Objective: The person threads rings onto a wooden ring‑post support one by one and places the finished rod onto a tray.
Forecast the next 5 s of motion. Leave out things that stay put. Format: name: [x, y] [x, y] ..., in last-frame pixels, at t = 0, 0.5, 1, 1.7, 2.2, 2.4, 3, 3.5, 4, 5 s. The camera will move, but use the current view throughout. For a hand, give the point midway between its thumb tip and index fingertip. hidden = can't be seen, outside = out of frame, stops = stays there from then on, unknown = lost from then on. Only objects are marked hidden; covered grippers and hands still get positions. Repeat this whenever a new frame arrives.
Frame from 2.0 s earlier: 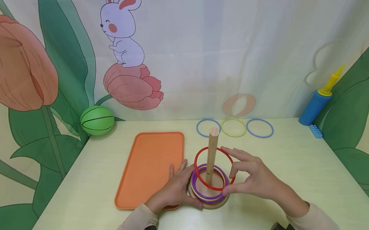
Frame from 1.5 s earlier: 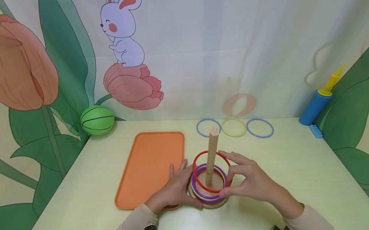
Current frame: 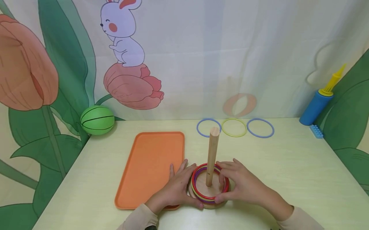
blue ring: [261, 128] [261, 128] [261, 128] [260, 128] [268, 136] [266, 138] [263, 141] [265, 139] [264, 131] [260, 124]
right hand: [217, 188] [211, 179] [227, 152] [252, 132] [259, 143] [258, 146] [257, 146] [259, 143] [261, 138] [260, 136]

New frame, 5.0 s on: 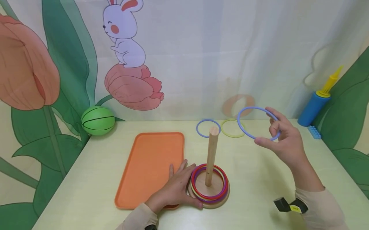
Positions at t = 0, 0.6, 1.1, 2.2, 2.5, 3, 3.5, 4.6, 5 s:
blue ring: [259, 124] [254, 121] [234, 124] [217, 152] [215, 161] [215, 166] [213, 173] [210, 180] [210, 180]
right hand: [259, 136] [255, 137] [239, 141] [223, 171] [220, 178] [218, 183] [214, 184] [210, 179] [209, 183]

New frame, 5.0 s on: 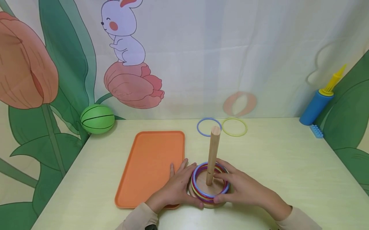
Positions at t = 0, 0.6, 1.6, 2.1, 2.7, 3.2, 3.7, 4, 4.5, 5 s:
yellow ring: [234, 127] [234, 127] [240, 134] [244, 140] [247, 138] [250, 128] [245, 123] [244, 122] [249, 118] [245, 123]
right hand: [210, 182] [219, 157] [237, 142] [241, 147] [244, 143] [247, 135] [246, 131] [246, 131] [250, 129] [245, 135]

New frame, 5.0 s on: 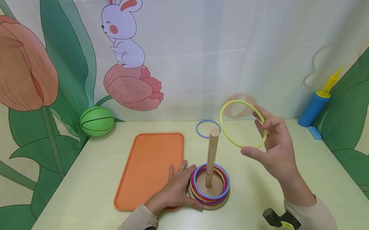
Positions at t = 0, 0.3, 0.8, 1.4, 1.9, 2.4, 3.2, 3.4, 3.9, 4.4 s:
yellow ring: [243, 125] [229, 134] [222, 147] [218, 163] [217, 168] [214, 175] [212, 180] stops
right hand: [244, 137] [234, 147] [229, 158] [226, 176] [224, 183] [220, 189] [216, 190] [214, 188] [216, 165] [212, 136]

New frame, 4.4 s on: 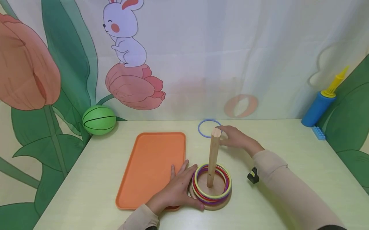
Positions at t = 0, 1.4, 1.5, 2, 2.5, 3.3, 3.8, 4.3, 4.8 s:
blue ring: [210, 128] [238, 159] [238, 160] [242, 159] [248, 142] [235, 117] [225, 129] [222, 141] [219, 155]
right hand: [214, 135] [238, 166] [239, 167] [245, 164] [250, 150] [229, 120] [218, 130] [217, 141] [214, 153]

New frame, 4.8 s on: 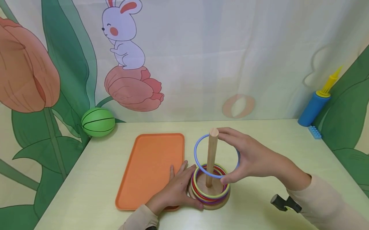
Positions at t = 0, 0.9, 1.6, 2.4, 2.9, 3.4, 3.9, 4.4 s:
blue ring: [217, 156] [211, 178] [211, 180] [212, 179] [212, 179] [212, 179] [212, 179] hidden
left hand: [201, 180] [202, 179] [201, 180] [200, 180] [183, 170] [146, 156] [137, 159] unknown
right hand: [211, 154] [206, 177] [207, 178] [209, 178] [233, 163] [226, 154] [204, 155] unknown

